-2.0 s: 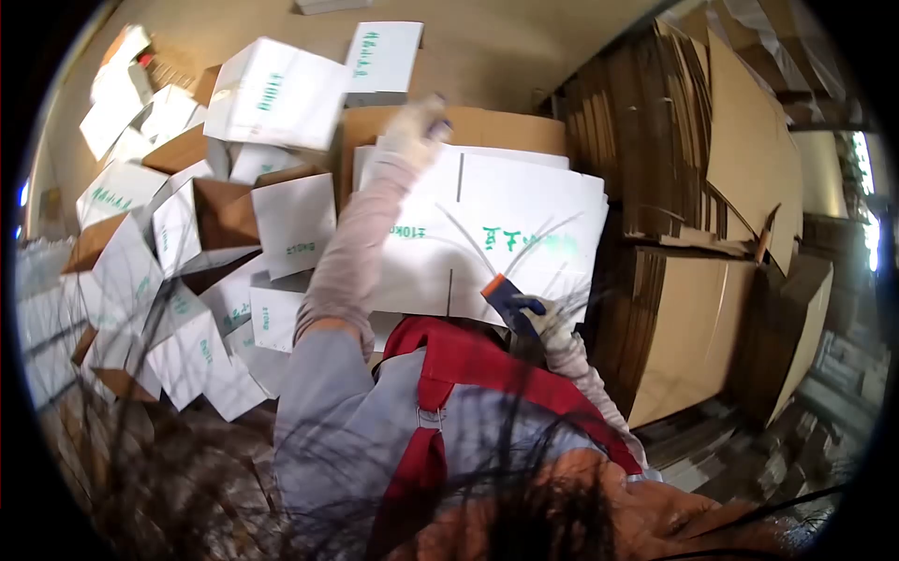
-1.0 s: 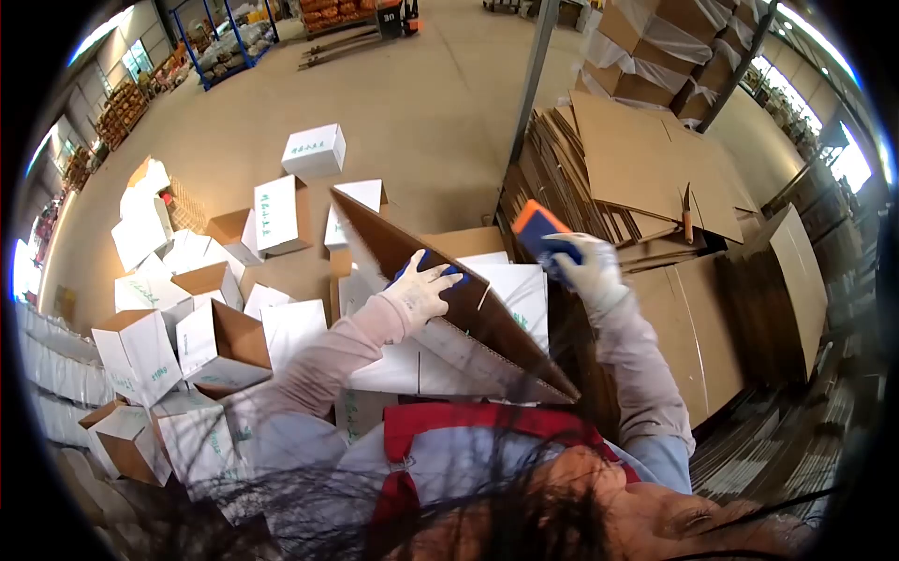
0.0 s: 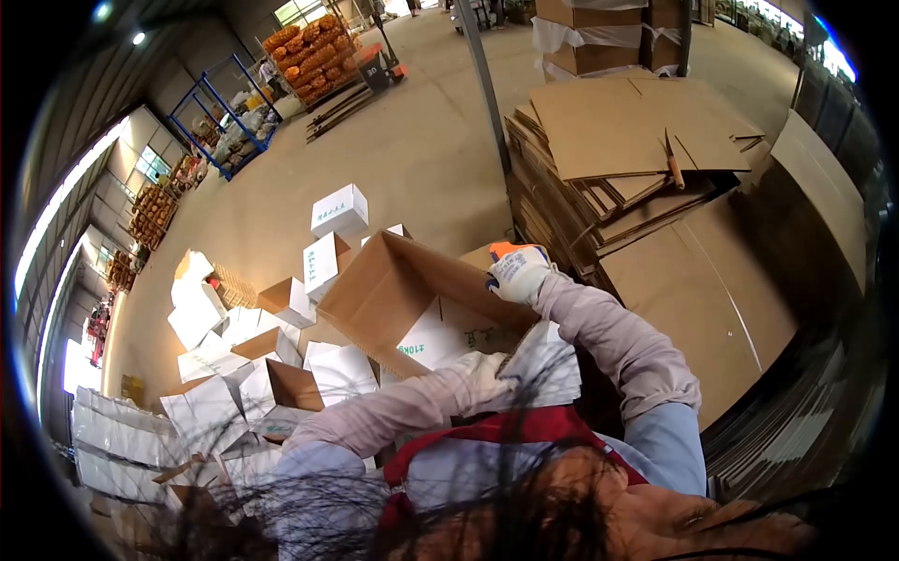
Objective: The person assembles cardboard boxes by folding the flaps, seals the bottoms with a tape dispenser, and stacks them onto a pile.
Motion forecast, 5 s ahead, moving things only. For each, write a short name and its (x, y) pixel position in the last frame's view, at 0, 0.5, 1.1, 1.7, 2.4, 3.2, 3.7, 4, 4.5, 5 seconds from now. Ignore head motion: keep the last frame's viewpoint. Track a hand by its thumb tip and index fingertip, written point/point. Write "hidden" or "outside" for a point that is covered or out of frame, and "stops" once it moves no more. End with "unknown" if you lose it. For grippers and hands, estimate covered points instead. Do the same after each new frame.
blue and orange tape dispenser: (508, 254) (503, 251) (497, 253) (484, 289) (432, 312) (410, 295) (445, 323) (557, 394) (483, 355) (468, 354)
white cardboard box: (428, 311) (419, 318) (410, 313) (400, 323) (403, 314) (396, 312) (439, 317) (448, 320) (355, 309) (293, 292)
left hand: (501, 382)/(497, 358) (411, 283)/(398, 259) (361, 278)/(354, 271) (361, 291)/(355, 281) (383, 254)/(378, 259) (377, 274)/(375, 275) (405, 260)/(397, 265) (406, 257)/(395, 263) (323, 263)/(315, 271) (347, 292)/(336, 281)
right hand: (496, 282)/(503, 277) (488, 283)/(494, 280) (490, 281)/(496, 268) (483, 335)/(474, 322) (453, 333)/(449, 328) (432, 312)/(419, 304) (473, 340)/(462, 331) (578, 412)/(572, 402) (469, 352)/(475, 350) (475, 350)/(473, 347)

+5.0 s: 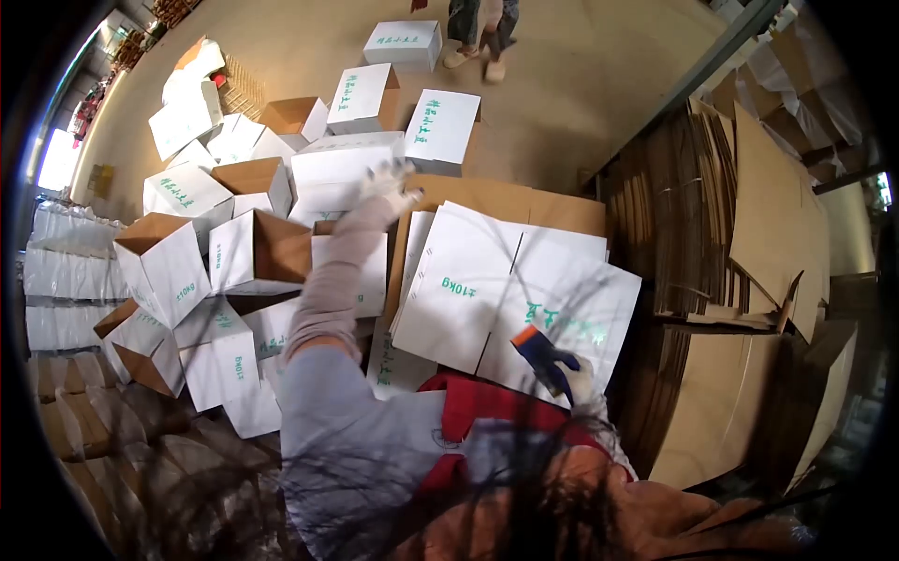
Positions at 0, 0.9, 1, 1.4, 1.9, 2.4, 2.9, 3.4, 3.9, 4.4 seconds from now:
blue and orange tape dispenser: (542, 359) (746, 383) (752, 364) (619, 264) (663, 322) (667, 320) (658, 320) (612, 328) (551, 323) (547, 313)
white cardboard box: (344, 175) (390, 203) stops
white cardboard box: (513, 302) (543, 349) (568, 349) (559, 341) (553, 335) (534, 320) (530, 331) (534, 318) stops
left hand: (415, 189)/(403, 164) (537, 320)/(547, 295) (535, 350)/(549, 328) (559, 366)/(574, 348) (495, 393)/(515, 355) (546, 383)/(530, 362) (508, 316)/(503, 294) (547, 207)/(527, 188) (527, 256)/(525, 270) (515, 247)/(509, 243)
right hand: (554, 363)/(549, 353) (743, 419)/(746, 395) (749, 398)/(750, 374) (584, 292)/(596, 275) (639, 350)/(646, 336) (641, 343)/(647, 333) (617, 357)/(625, 343) (603, 368)/(600, 350) (565, 372)/(560, 356) (565, 366)/(558, 344)

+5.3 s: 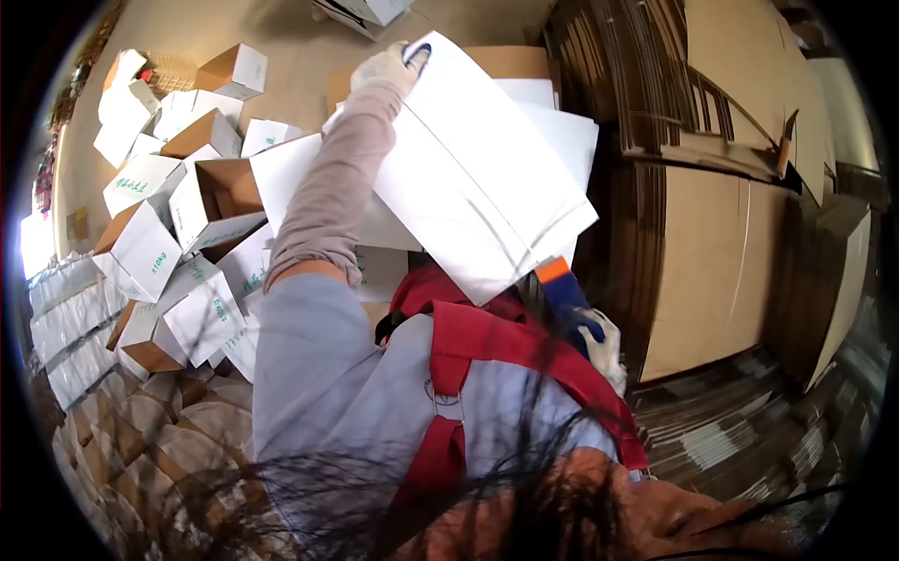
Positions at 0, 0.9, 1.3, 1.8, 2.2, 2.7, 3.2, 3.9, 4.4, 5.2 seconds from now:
blue and orange tape dispenser: (565, 296) (463, 219) (562, 272) (657, 112) (507, 56) (605, 128) (593, 123) (539, 151) (464, 161) (442, 130)
white cardboard box: (466, 168) (243, 61) (243, 61) (243, 61) (243, 61) (243, 61) (243, 61) hidden hidden hidden
white cardboard box: (559, 147) (559, 147) (461, 176) (436, 207) (463, 173) (460, 169) (448, 166) (440, 170) (443, 155) (464, 156)
left hand: (427, 50)/(404, 45) (392, 87)/(391, 69) (463, 127)/(467, 101) (423, 201)/(438, 188) (454, 250)/(453, 225) (550, 316)/(545, 257) (480, 149)/(471, 110) (427, 43)/(407, 30) (403, 59)/(400, 65) (389, 68)/(385, 66)
right hand: (583, 331)/(580, 316) (471, 222)/(465, 213) (576, 289)/(575, 271) (671, 158)/(666, 122) (483, 91)/(506, 78) (574, 163)/(587, 151) (564, 160)/(577, 151) (524, 201)/(515, 181) (489, 215)/(481, 200) (465, 170)/(449, 144)

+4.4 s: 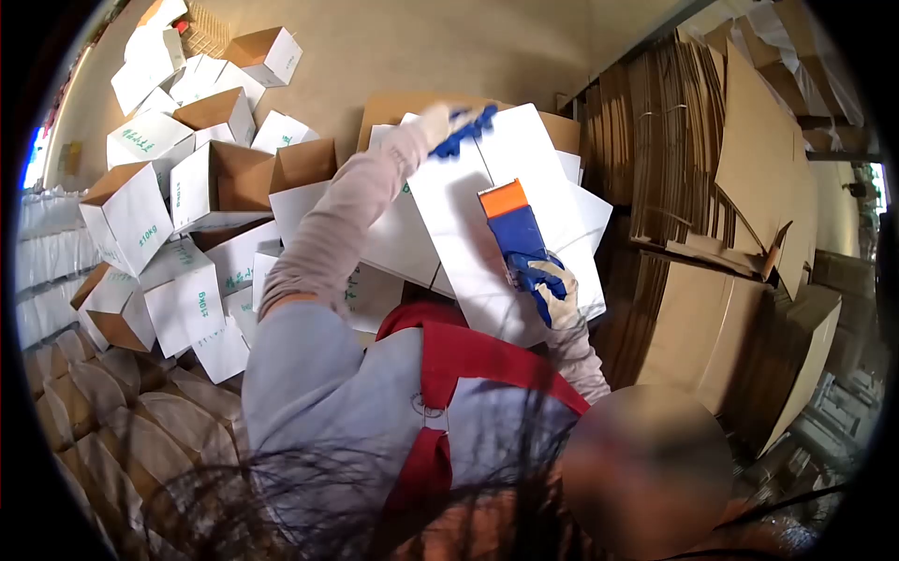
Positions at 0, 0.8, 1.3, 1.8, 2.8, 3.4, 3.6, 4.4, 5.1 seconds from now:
blue and orange tape dispenser: (515, 233) (510, 203) (560, 354) (552, 363) (571, 343) (614, 212) (536, 173) (626, 248) (622, 221)
white cardboard box: (503, 224) (503, 221) (506, 242) (504, 237) (305, 36) stops
white cardboard box: (405, 238) (405, 238) (405, 238) (405, 238) (482, 231) (509, 223) (504, 222) (498, 243) (485, 231)
left hand: (489, 119)/(477, 121) (453, 114)/(447, 109) (515, 116)/(489, 110) (517, 125)/(489, 122) (507, 187)/(520, 165) (496, 256)/(505, 253) (527, 318)/(535, 304) (463, 319)/(482, 277) (513, 182)/(514, 149)
right hand: (529, 288)/(523, 272) (524, 246)/(514, 218) (572, 392)/(568, 376) (552, 345)/(553, 342) (579, 354)/(581, 339) (608, 232)/(613, 218) (513, 194)/(528, 187) (593, 276)/(606, 265) (591, 253)/(600, 242)

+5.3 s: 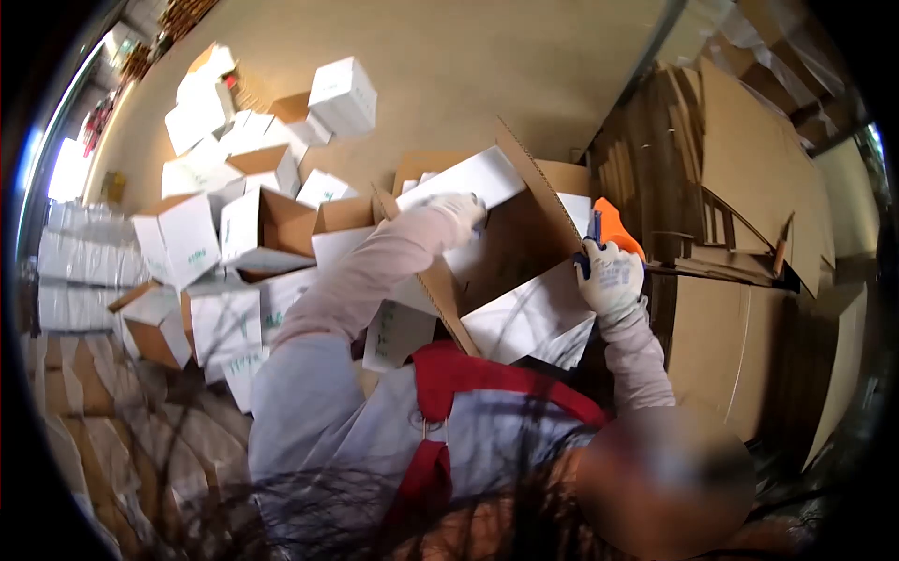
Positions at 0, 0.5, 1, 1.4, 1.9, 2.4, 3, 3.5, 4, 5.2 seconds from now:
blue and orange tape dispenser: (611, 231) (564, 245) (504, 254) (502, 256) (503, 255) (509, 265) (489, 216) (525, 275) (577, 372) (587, 351)
white cardboard box: (487, 245) (491, 250) (489, 244) (484, 240) (484, 240) (484, 240) (504, 257) (505, 274) (514, 272) (345, 129)
white cardboard box: (471, 266) (471, 266) (471, 266) (471, 266) (471, 266) (471, 266) (471, 266) (471, 266) (471, 266) (498, 277)
left hand: (472, 228)/(469, 205) (489, 147)/(474, 141) (471, 172)/(474, 186) (478, 211)/(485, 224) (466, 186)/(480, 210) (479, 249)/(490, 240) (449, 169)/(446, 165) (496, 172)/(480, 161) (497, 164)/(480, 156) (509, 231)/(515, 208)
right hand: (576, 259)/(588, 246) (554, 291)/(549, 272) (520, 298)/(514, 282) (521, 301)/(515, 286) (525, 290)/(520, 277) (531, 303)/(523, 287) (507, 242)/(496, 217) (546, 313)/(538, 291) (570, 373)/(570, 367) (592, 369)/(593, 352)

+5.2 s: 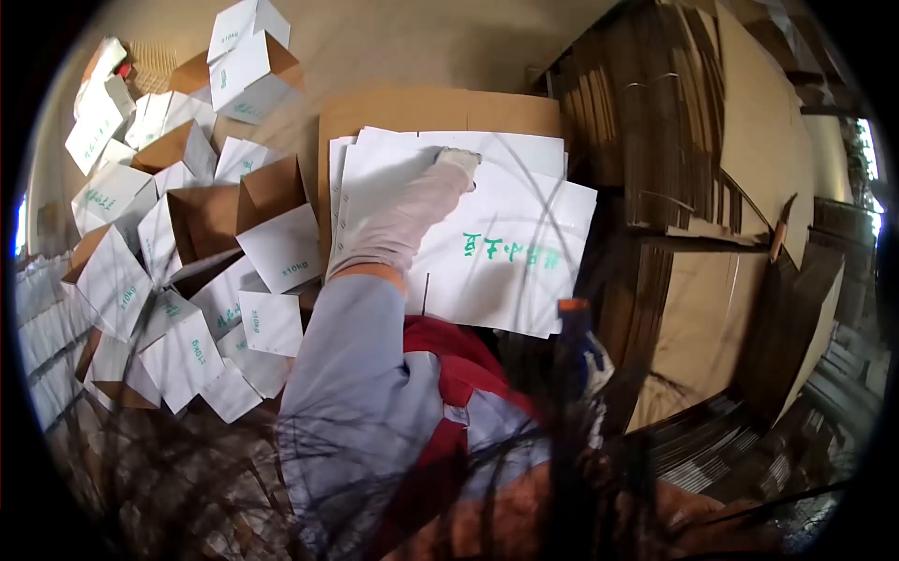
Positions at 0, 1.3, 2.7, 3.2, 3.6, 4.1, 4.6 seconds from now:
blue and orange tape dispenser: (575, 339) (625, 246) (560, 254) (487, 263) (491, 268) (469, 234) (566, 392)
white cardboard box: (464, 250) (473, 311) (474, 267) (467, 258) (457, 253) (467, 240) (490, 265)
left hand: (470, 191)/(475, 159) (528, 347)/(529, 292) (461, 136)/(437, 123) (444, 164)/(443, 179) (456, 226)/(462, 238) (374, 149)/(364, 129) (469, 134)/(440, 119)
right hand: (580, 358)/(582, 342) (606, 277)/(613, 255) (546, 302)/(540, 284) (516, 320)/(505, 302) (518, 325)/(510, 310) (498, 277)/(481, 249) (581, 427)/(578, 415)

